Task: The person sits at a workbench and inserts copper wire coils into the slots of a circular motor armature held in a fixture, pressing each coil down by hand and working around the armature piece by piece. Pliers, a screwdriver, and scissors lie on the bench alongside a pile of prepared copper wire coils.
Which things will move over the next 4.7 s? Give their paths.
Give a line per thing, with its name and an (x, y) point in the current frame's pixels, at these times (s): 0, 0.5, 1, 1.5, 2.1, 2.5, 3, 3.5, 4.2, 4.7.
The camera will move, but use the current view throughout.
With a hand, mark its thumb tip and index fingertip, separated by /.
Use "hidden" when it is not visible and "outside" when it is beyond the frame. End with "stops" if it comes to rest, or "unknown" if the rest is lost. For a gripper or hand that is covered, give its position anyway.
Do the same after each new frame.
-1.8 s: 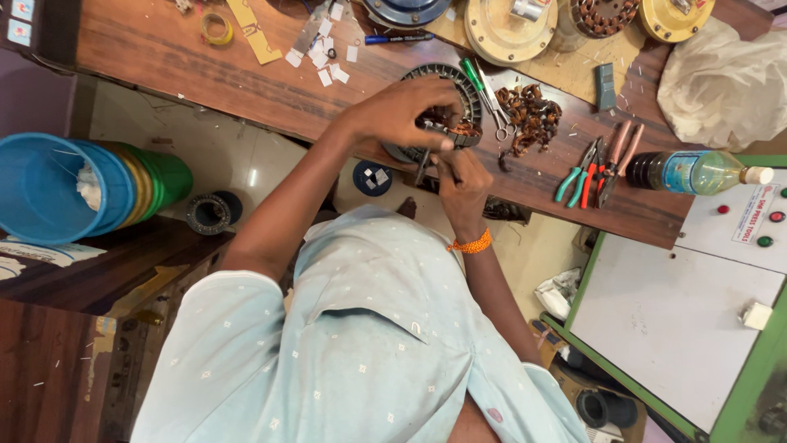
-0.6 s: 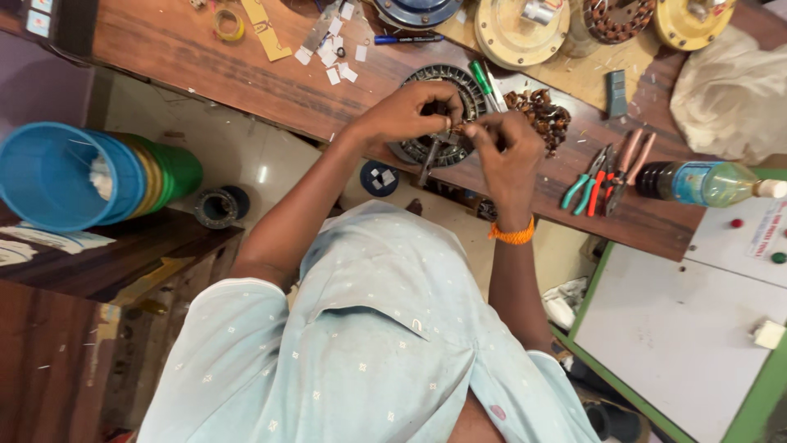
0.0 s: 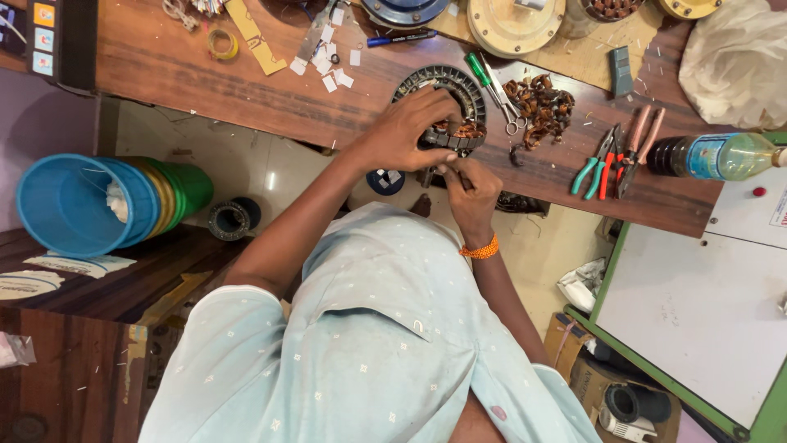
motor armature with shaft and copper windings: (448, 135) (450, 136) (443, 118) (442, 132) (444, 133) (441, 119) (440, 131) (445, 138) (434, 132) (436, 145)
left hand: (454, 158)/(451, 124) (449, 150)/(450, 124) (472, 106)/(465, 91) (454, 130)/(451, 113) (449, 150)/(451, 122) (471, 109)/(464, 97) (445, 132)/(447, 120) (449, 154)/(451, 125) (446, 135)/(452, 126) (443, 151)/(442, 139)
right hand: (444, 164)/(450, 165) (488, 139)/(494, 141) (475, 89)/(482, 89) (435, 156)/(442, 157) (483, 127)/(487, 124) (471, 95)/(478, 93) (434, 160)/(443, 158) (481, 148)/(487, 146) (459, 135)/(468, 131) (434, 172)/(438, 170)

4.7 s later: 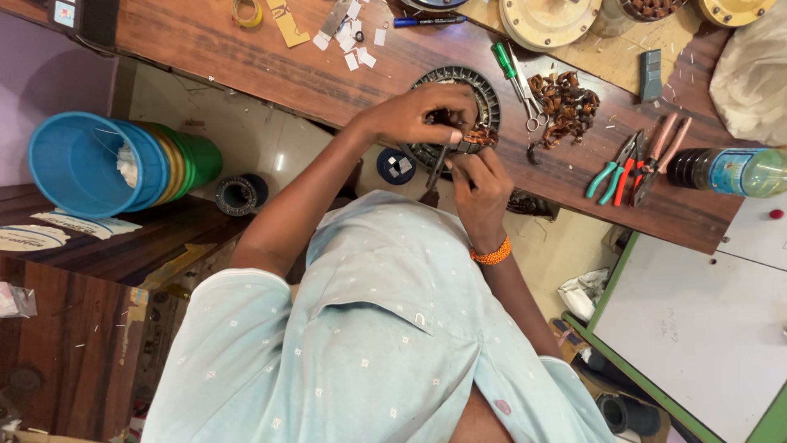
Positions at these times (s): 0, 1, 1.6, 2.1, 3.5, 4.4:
motor armature with shaft and copper windings: (456, 135) (463, 120) (464, 121) (467, 128) (471, 112) (468, 112)
left hand: (463, 142)/(463, 129) (476, 144)/(469, 112) (493, 113)/(499, 103) (478, 126)/(476, 120) (488, 125)/(492, 90) (485, 117)/(489, 108)
right hand: (451, 163)/(455, 161) (490, 80)/(496, 74) (517, 80)/(528, 81) (457, 163)/(463, 161) (502, 89)/(506, 87) (471, 133)/(479, 130)

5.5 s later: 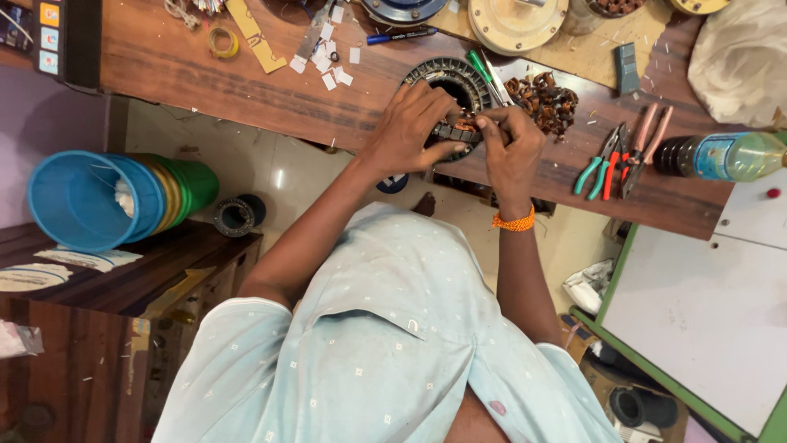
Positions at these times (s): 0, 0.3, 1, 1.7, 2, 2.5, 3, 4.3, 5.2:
left hand: (459, 147)/(449, 117) (475, 116)/(463, 102) (453, 127)/(458, 122) (453, 153)/(450, 119) (456, 147)/(452, 117) (466, 138)/(451, 106) (448, 124)/(458, 121) (465, 142)/(455, 114) (466, 136)/(452, 109)
right hand: (482, 115)/(486, 116) (484, 104)/(487, 103) (447, 145)/(452, 143) (445, 156)/(448, 158) (482, 159)/(485, 158) (479, 107)/(483, 106) (458, 137)/(468, 133) (490, 115)/(494, 121) (482, 96)/(489, 103)

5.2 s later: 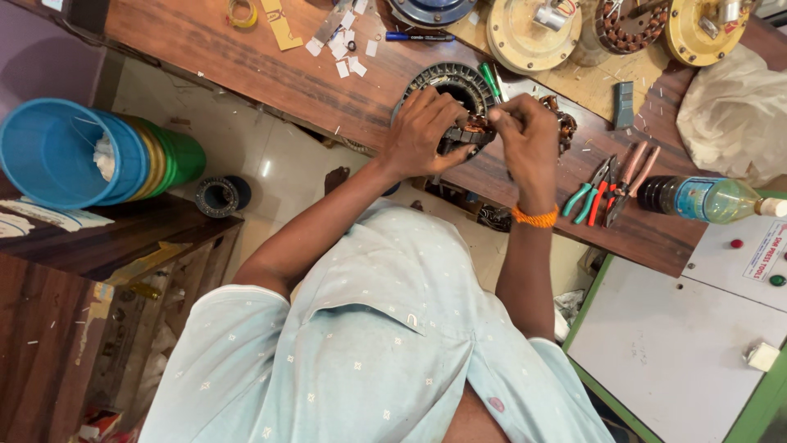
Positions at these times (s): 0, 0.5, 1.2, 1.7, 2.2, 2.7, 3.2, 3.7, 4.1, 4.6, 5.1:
left hand: (469, 146)/(460, 118) (479, 110)/(476, 107) (469, 139)/(467, 119) (460, 148)/(461, 121) (478, 113)/(469, 86) (460, 126)/(468, 118) (466, 153)/(464, 124) (478, 131)/(466, 104) (458, 125)/(465, 123) (458, 155)/(460, 127) (461, 150)/(467, 122)
right hand: (490, 110)/(495, 118) (491, 95)/(500, 97) (452, 159)/(457, 161) (487, 143)/(491, 142) (483, 96)/(485, 95) (457, 149)/(466, 148) (495, 161)/(499, 158) (485, 103)/(489, 101) (470, 133)/(478, 131) (454, 167)/(455, 168) (492, 121)/(500, 124)

